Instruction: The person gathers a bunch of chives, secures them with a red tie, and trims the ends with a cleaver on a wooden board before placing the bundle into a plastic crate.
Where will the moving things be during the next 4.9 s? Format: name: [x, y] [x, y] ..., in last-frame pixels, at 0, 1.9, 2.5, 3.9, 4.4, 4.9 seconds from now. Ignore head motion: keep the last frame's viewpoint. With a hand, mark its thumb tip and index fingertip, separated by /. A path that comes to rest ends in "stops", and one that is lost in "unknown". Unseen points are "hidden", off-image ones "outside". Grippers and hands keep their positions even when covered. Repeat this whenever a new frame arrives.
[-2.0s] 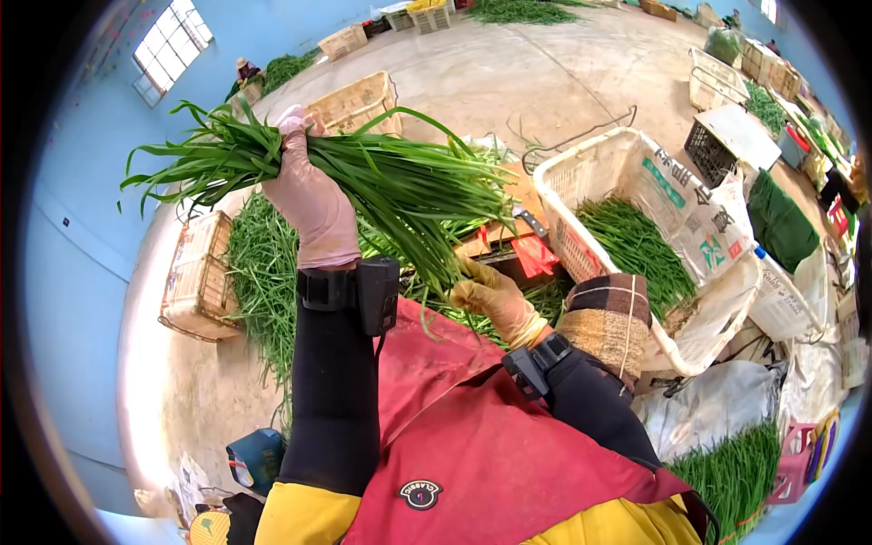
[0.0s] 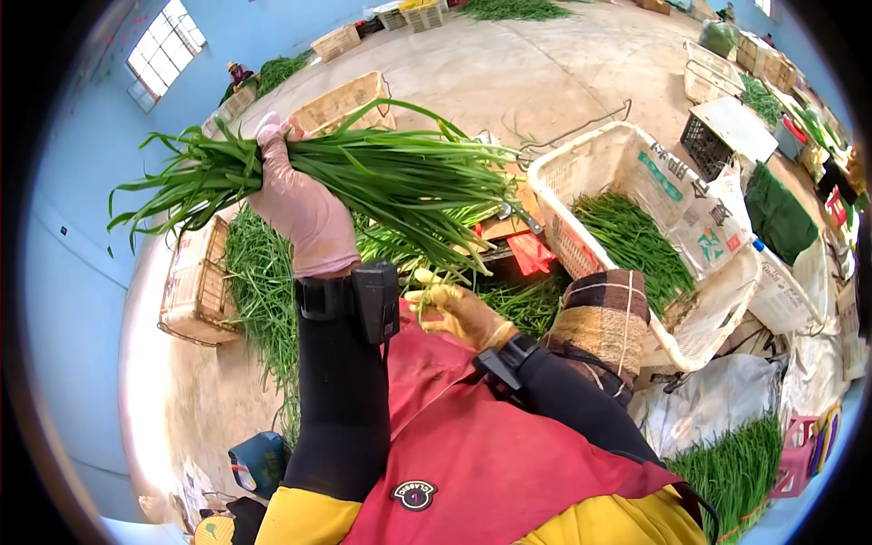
bunch of green chives: [343, 177] [355, 241] [324, 244] [322, 277] [317, 276] [327, 263]
left hand: [267, 123]/[267, 116] [293, 188]/[316, 195] [253, 205]/[275, 204] [258, 235]/[281, 244] [232, 234]/[254, 241] [283, 216]/[306, 220]
right hand: [436, 298]/[417, 282] [472, 268]/[463, 244] [485, 267]/[490, 246] [481, 285]/[482, 285] [468, 303]/[457, 268] [484, 280]/[485, 273]

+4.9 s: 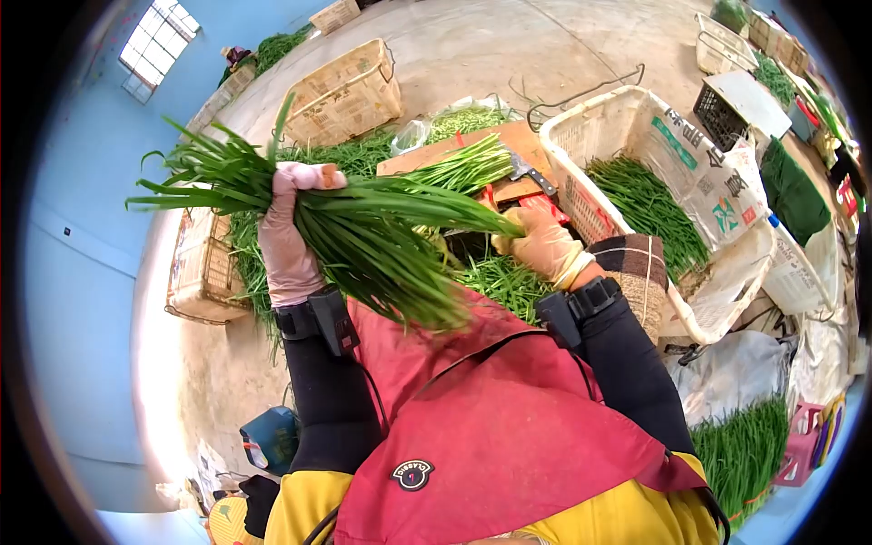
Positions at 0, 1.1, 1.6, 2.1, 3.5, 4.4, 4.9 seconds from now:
bunch of green chives: [327, 221] [342, 223] [313, 214] [298, 206] [357, 253] [351, 275] [353, 280]
left hand: [278, 172]/[303, 175] [264, 168]/[290, 169] [218, 180]/[240, 170] [217, 184]/[221, 183] [286, 221]/[296, 218] [300, 249]/[310, 254] [300, 261]/[313, 265]
right hand: [498, 239]/[499, 232] [492, 257]/[493, 259] [543, 247]/[540, 250] [648, 200]/[635, 200] [529, 279]/[530, 275] [450, 257]/[446, 246] [501, 239]/[501, 236]

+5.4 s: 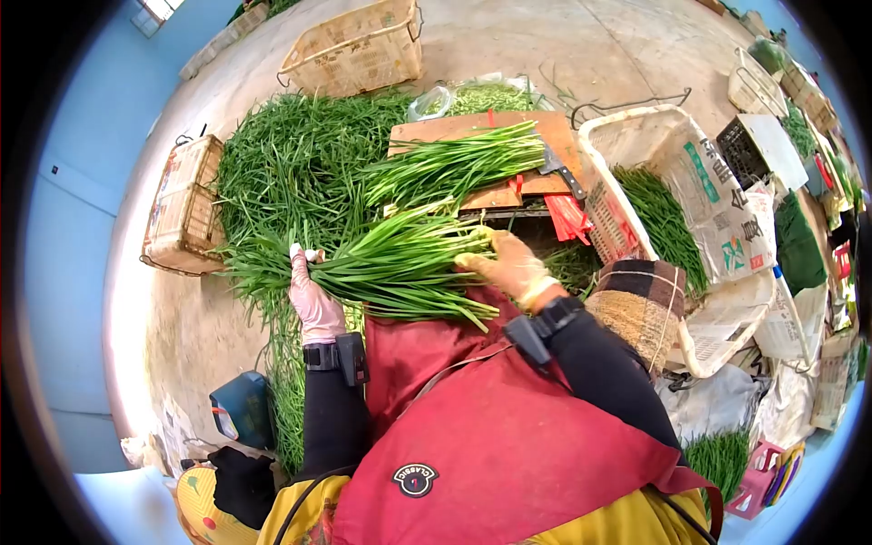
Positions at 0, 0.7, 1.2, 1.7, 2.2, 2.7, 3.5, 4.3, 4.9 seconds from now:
left hand: [292, 246]/[310, 252] [285, 259]/[306, 263] [287, 260]/[304, 266] [297, 255]/[313, 264] [297, 251]/[311, 255] [293, 256]/[305, 268] [284, 268]/[299, 276] [297, 255]/[312, 264] [295, 270]/[306, 269]
right hand: [466, 256]/[484, 228] [538, 287]/[538, 282] [508, 262]/[500, 261] [489, 252]/[487, 254] [479, 248]/[461, 225] [534, 284]/[541, 280] [518, 267]/[513, 264] [482, 283]/[476, 273] [486, 249]/[471, 246]

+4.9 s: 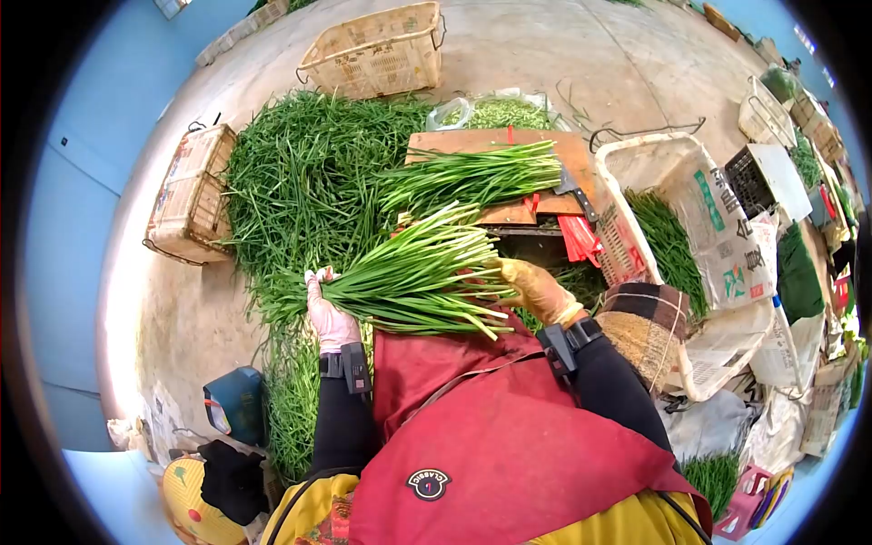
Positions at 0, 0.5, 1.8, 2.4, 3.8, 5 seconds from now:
bunch of green chives: [384, 281] [383, 281] [381, 284] [383, 282] [385, 288] [439, 343]
left hand: [307, 271]/[319, 271] [308, 271]/[316, 266] [305, 277]/[319, 278] [306, 277]/[321, 276] [316, 265]/[336, 260] [414, 375]/[434, 365]
right hand: [505, 266]/[488, 261] [503, 243]/[490, 242] [498, 317]/[481, 306] [487, 295]/[481, 290] [486, 297]/[472, 294] [546, 295]/[494, 280]

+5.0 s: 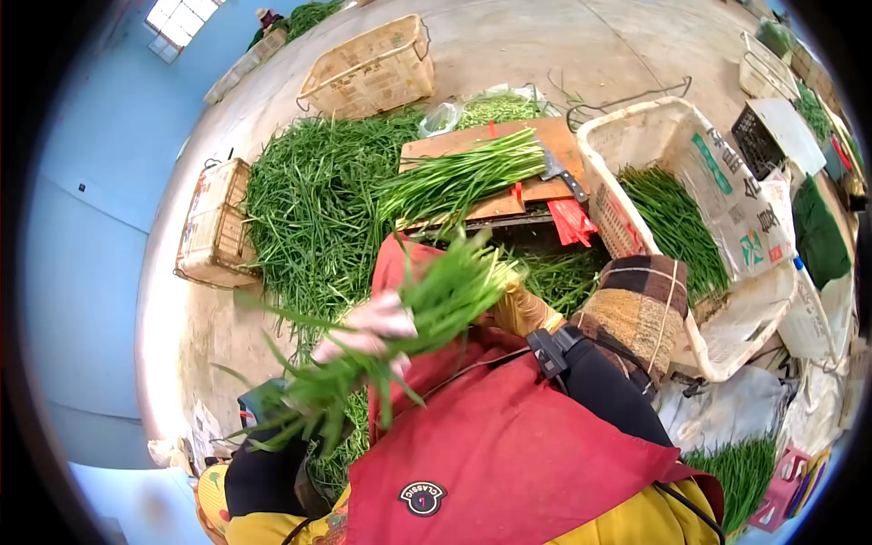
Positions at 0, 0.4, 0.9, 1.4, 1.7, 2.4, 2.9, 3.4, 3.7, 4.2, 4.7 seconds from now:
bunch of green chives: [402, 327] [413, 359] [423, 343] [437, 344] [441, 337] [432, 331] [459, 289] [436, 342] [423, 337] [433, 329] [458, 330]
left hand: [374, 354]/[387, 343] [362, 431]/[395, 410] [324, 280]/[328, 251] [441, 305]/[434, 299] [462, 272]/[454, 270] [420, 305]/[461, 299] [422, 307]/[471, 290] [424, 310]/[478, 309] [428, 302]/[466, 284] [453, 287]/[471, 265] [470, 336]/[494, 303]
right hand: [510, 276]/[467, 268] [489, 259]/[471, 259] [478, 240]/[460, 237] [477, 243]/[468, 227] [472, 248]/[464, 225] [488, 237]/[493, 184] [371, 510]/[295, 447] [471, 201]/[449, 196] [540, 210]/[523, 205] [480, 291]/[469, 263] [494, 316]/[478, 285]

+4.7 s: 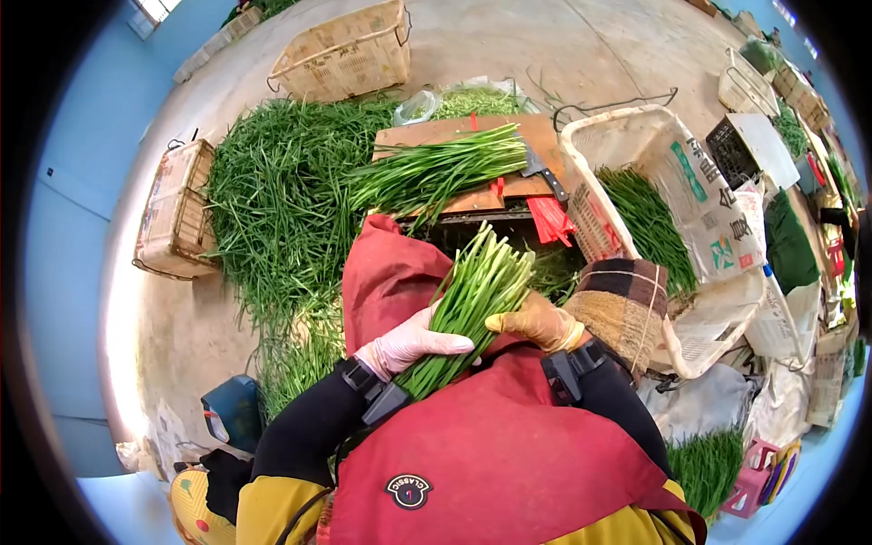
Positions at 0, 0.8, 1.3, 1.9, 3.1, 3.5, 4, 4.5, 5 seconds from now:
left hand: [470, 342]/[488, 306] [482, 340]/[490, 293] [483, 341]/[492, 298] [471, 334]/[488, 304] [441, 330]/[471, 306] [435, 333]/[466, 307] [458, 353]/[478, 317] [456, 352]/[472, 315] [472, 338]/[485, 308]
right hand: [490, 320]/[470, 286] [515, 268]/[508, 257] [498, 254]/[479, 236] [544, 202]/[530, 190] [551, 237]/[519, 217] [531, 272]/[514, 245] [568, 265]/[559, 260] [539, 264]/[536, 249] [481, 290]/[464, 259]

